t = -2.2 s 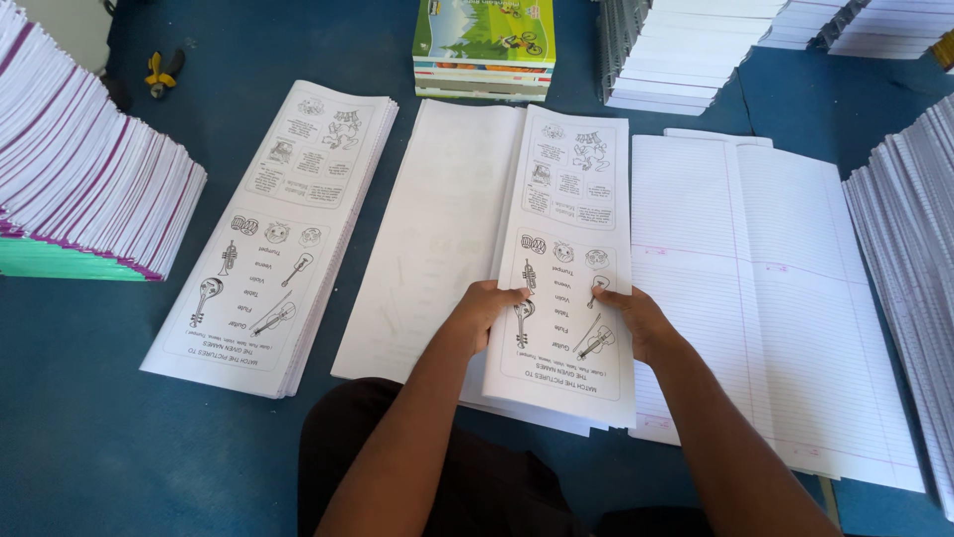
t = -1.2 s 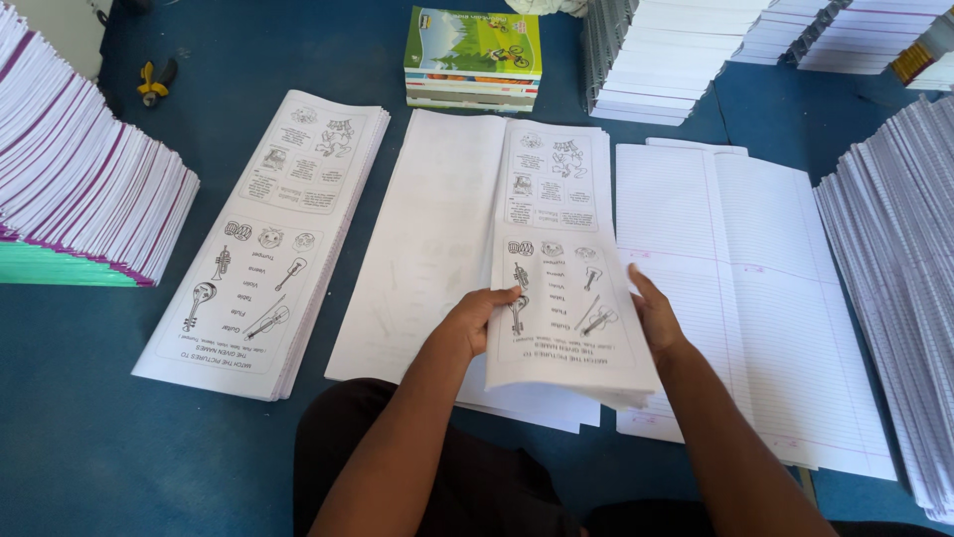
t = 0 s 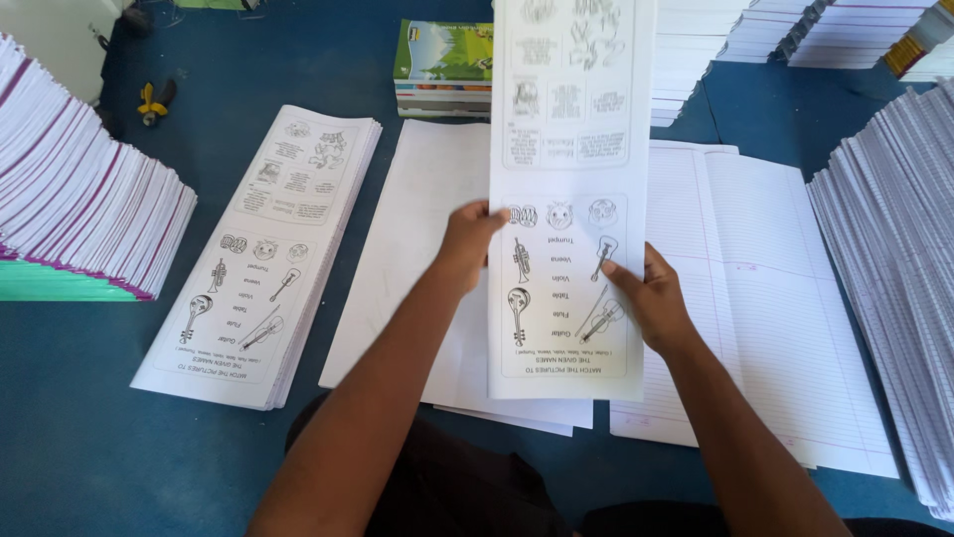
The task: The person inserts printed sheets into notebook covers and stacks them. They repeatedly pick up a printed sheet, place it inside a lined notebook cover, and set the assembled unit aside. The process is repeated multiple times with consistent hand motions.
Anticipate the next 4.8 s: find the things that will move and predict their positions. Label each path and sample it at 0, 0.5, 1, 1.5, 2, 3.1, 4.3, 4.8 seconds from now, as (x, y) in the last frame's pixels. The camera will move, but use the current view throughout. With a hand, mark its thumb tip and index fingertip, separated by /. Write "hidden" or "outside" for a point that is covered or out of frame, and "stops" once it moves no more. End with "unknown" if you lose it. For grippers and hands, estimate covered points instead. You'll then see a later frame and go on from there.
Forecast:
folded printed booklet with instrument drawings: (569, 186) (574, 145) (580, 153) (578, 171) (583, 173) (572, 175) (420, 112) (274, 172)
left hand: (506, 213)/(511, 212) (501, 173)/(508, 165) (499, 178)/(506, 167) (495, 198)/(500, 187) (512, 211)/(522, 207) (507, 231)/(513, 223) (342, 164)/(343, 154) (204, 213)/(204, 208)
right hand: (607, 267)/(604, 253) (614, 211)/(615, 187) (630, 169)/(635, 136) (626, 186)/(625, 165) (622, 199)/(626, 175) (620, 207)/(621, 185) (470, 167)/(475, 179) (322, 207)/(328, 209)

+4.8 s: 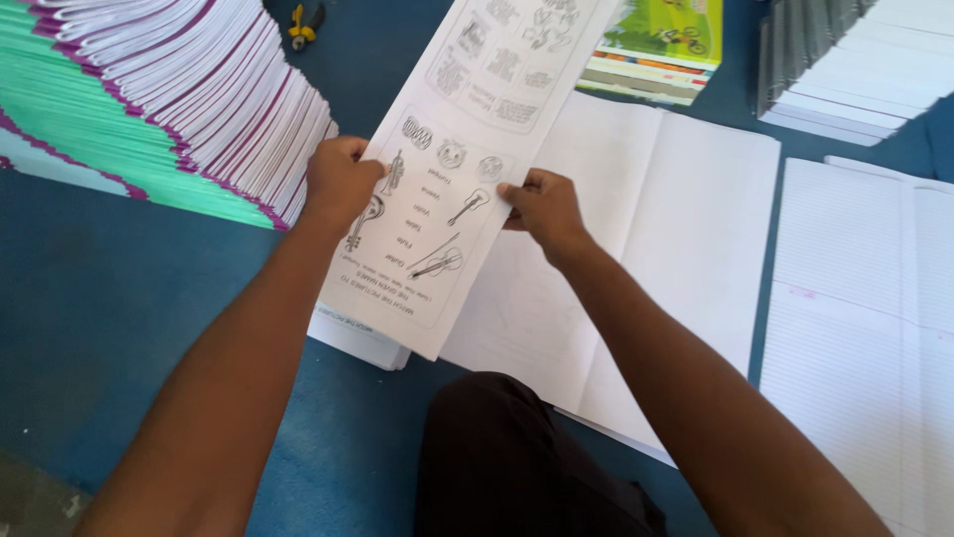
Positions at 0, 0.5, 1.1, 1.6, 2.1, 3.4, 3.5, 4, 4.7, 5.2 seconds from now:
folded printed booklet with instrument drawings: (465, 137) (411, 183) (412, 194) (410, 190) (410, 192) (432, 196) stops
left hand: (383, 167)/(382, 160) (339, 216)/(334, 208) (339, 224)/(338, 220) (338, 221)/(331, 212) (350, 222)/(314, 199) (722, 376)/(708, 344) (727, 404)/(716, 366) (735, 410)/(724, 376) (726, 407)/(713, 379) (748, 427)/(730, 406)
right hand: (501, 184)/(500, 186) (438, 222)/(442, 226) (441, 230)/(458, 235) (434, 233)/(462, 235) (424, 229)/(452, 251) (769, 389)/(778, 377) (788, 410)/(795, 400) (758, 453)/(801, 430) (798, 524)/(797, 428) (777, 474)/(801, 432)

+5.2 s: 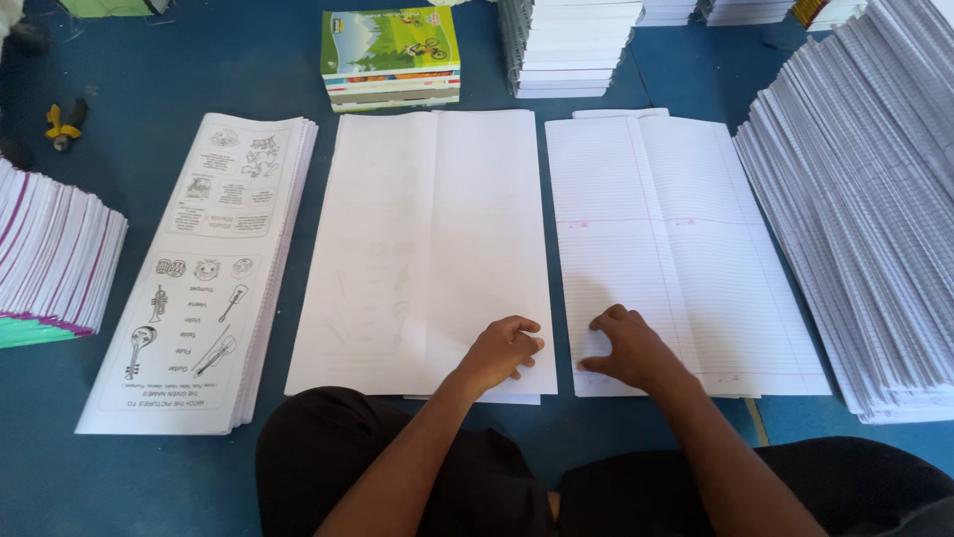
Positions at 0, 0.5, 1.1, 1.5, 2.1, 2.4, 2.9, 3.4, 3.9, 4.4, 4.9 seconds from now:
left hand: (542, 341)/(535, 331) (552, 350)/(547, 339) (579, 333)/(557, 321) (586, 339)/(561, 327) (592, 344)/(565, 329) (594, 344)/(565, 327) (593, 346)/(566, 328) (588, 343)/(564, 326) (577, 339)/(565, 327) (573, 333)/(572, 327) (583, 314)/(581, 318)
right hand: (584, 369)/(594, 328) (595, 344)/(600, 322) (683, 318)/(706, 350) (689, 317)/(700, 346) (736, 308)/(737, 323) (731, 309)/(731, 340) (729, 299)/(723, 332) (653, 334)/(679, 329) (599, 384)/(597, 348) (619, 352)/(633, 356) (637, 330)/(647, 344)

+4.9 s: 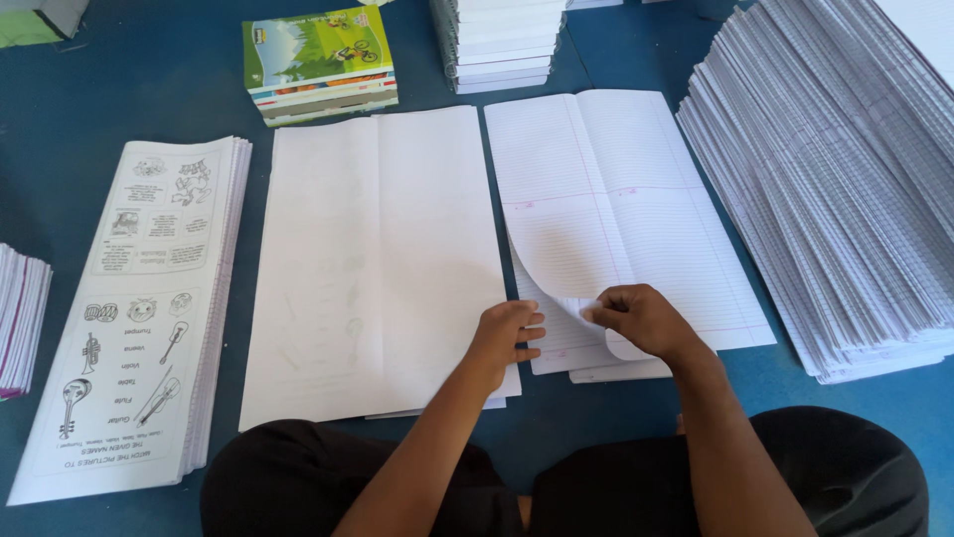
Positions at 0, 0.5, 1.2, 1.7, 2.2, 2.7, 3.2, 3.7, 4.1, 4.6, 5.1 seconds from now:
folded bundle of lined pages: hidden outside outside outside outside (728, 97) (684, 146) (667, 167) (657, 167) (660, 171) (672, 171)
left hand: (532, 304)/(534, 308) (541, 299)/(540, 309) (537, 297)/(536, 308) (537, 298)/(537, 308) (537, 297)/(538, 306) (533, 297)/(530, 312) (525, 293)/(526, 307) (519, 284)/(503, 295) (517, 285)/(504, 297) (550, 268)/(536, 285) (677, 270)/(659, 287)
right hand: (586, 313)/(598, 325) (629, 258)/(637, 259) (894, 138)/outside (925, 111)/outside (944, 33)/outside (771, 87)/(786, 67) (729, 169)/(739, 159) (707, 190)/(715, 185) (696, 197)/(701, 190) (696, 199)/(698, 192) (696, 206)/(697, 209)

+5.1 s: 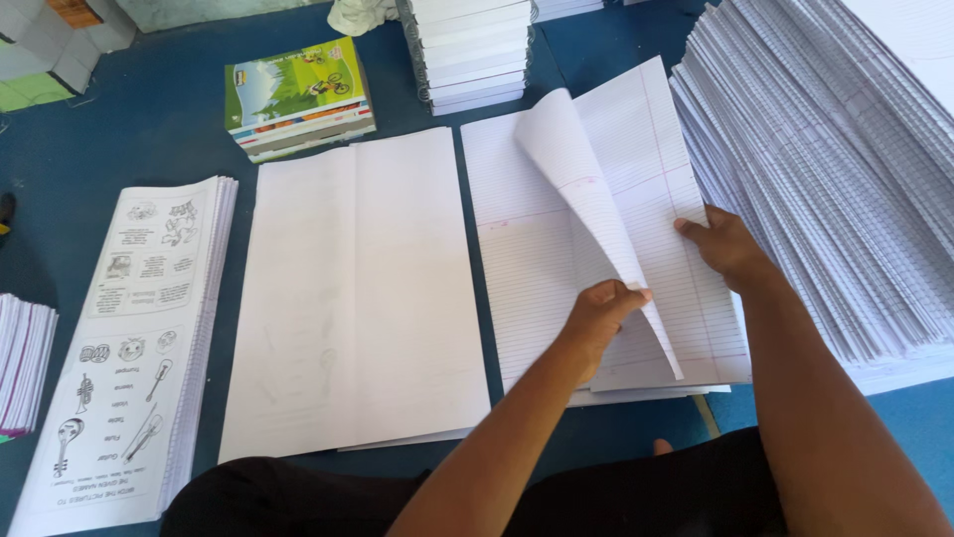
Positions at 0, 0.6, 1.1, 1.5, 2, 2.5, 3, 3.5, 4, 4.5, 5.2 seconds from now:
large creased lined sheets: (584, 206) (599, 211) (612, 206) (619, 217) (609, 219) (597, 217) (599, 217) (600, 212) (548, 199) (426, 221) (414, 239)
folded bundle of lined pages: (648, 186) (679, 187) (683, 176) hidden hidden hidden hidden hidden hidden hidden hidden
left hand: (655, 292)/(639, 310) (683, 304)/(679, 318) (689, 322)/(685, 333) (563, 311)/(552, 300) (570, 312)/(568, 316) (571, 314)/(569, 312) (570, 316)/(566, 316) (561, 321)/(556, 319) (360, 339)/(357, 333) (273, 373)/(237, 371) (256, 370)/(243, 368)
right hand: (680, 220)/(685, 221) (667, 213)/(693, 229) (666, 247)/(683, 241) (663, 258)/(682, 253) (650, 263)/(664, 264) (645, 251)/(670, 249) (644, 252)/(653, 272) (643, 258)/(649, 253) (578, 254)/(592, 245) (462, 280)/(474, 274) (449, 292)/(465, 285)

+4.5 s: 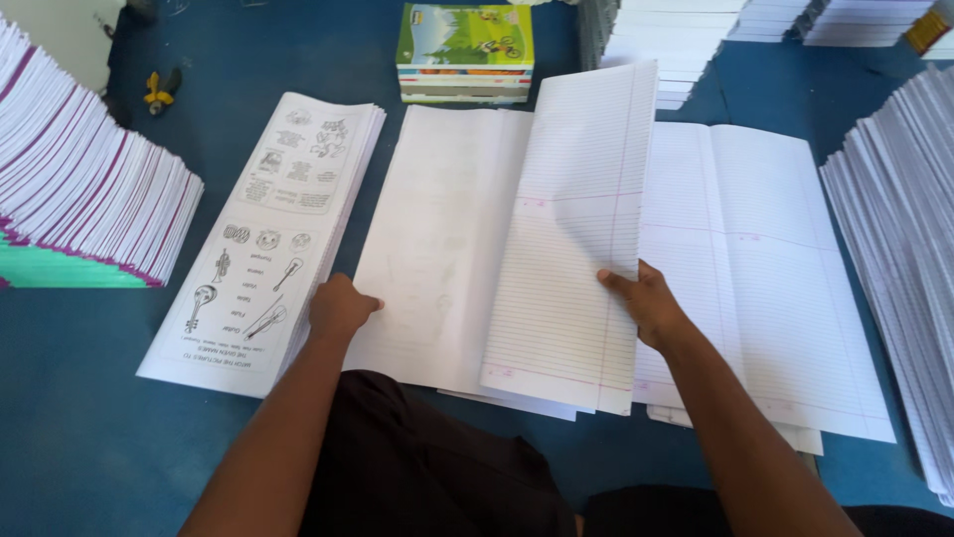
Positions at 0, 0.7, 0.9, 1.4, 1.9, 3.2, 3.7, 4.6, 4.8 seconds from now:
large creased lined sheets: (578, 206) (551, 219) stops
left hand: (382, 305)/(348, 293) (366, 297)/(355, 291) (366, 295)/(356, 295) (369, 298)/(350, 291) (369, 292)/(358, 297) (371, 278)/(362, 280) (392, 253)/(384, 275) (457, 242)/(465, 260) (461, 243)/(470, 262)
right hand: (600, 273)/(605, 271) (575, 281)/(585, 279) stops

